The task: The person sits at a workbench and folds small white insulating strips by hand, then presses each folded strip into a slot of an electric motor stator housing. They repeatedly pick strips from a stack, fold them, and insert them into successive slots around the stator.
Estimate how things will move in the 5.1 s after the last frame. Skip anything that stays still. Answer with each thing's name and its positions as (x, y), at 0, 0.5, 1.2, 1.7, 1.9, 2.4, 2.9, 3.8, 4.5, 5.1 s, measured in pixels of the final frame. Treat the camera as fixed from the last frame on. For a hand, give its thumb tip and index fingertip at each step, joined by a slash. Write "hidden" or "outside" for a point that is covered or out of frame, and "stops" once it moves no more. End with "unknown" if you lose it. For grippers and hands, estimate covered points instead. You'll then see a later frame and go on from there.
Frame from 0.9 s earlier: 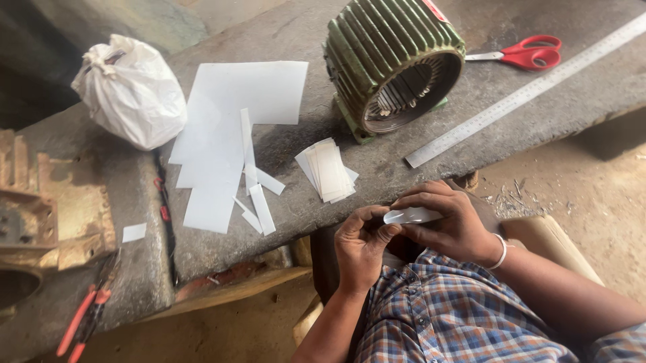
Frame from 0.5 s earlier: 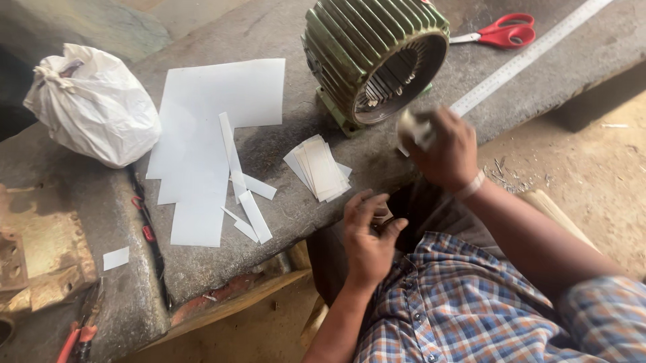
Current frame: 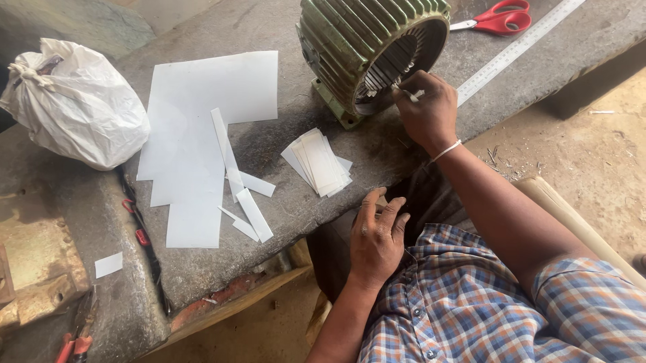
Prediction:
white insulating strip: (410, 96) (400, 95) (396, 90) (394, 85) (397, 91) hidden hidden hidden hidden hidden
white insulating strip: hidden hidden hidden hidden hidden hidden hidden (284, 204) (429, 232) (426, 233)
left hand: (409, 214)/(401, 200) (410, 218)/(402, 206) (406, 219)/(399, 210) (402, 218)/(396, 209) (402, 219)/(397, 210) (401, 221)/(396, 212) (401, 224)/(397, 215) (311, 234)/(299, 220) (414, 211)/(406, 202) (412, 214)/(406, 208)
right hand: (397, 89)/(403, 89) (393, 99)/(400, 88) (396, 94)/(407, 105) (394, 95)/(404, 105) (402, 94)/(406, 81) (395, 91)/(409, 75) (392, 93)/(409, 77) (405, 72)/(421, 64) (422, 212)/(417, 204) (419, 216)/(411, 208)

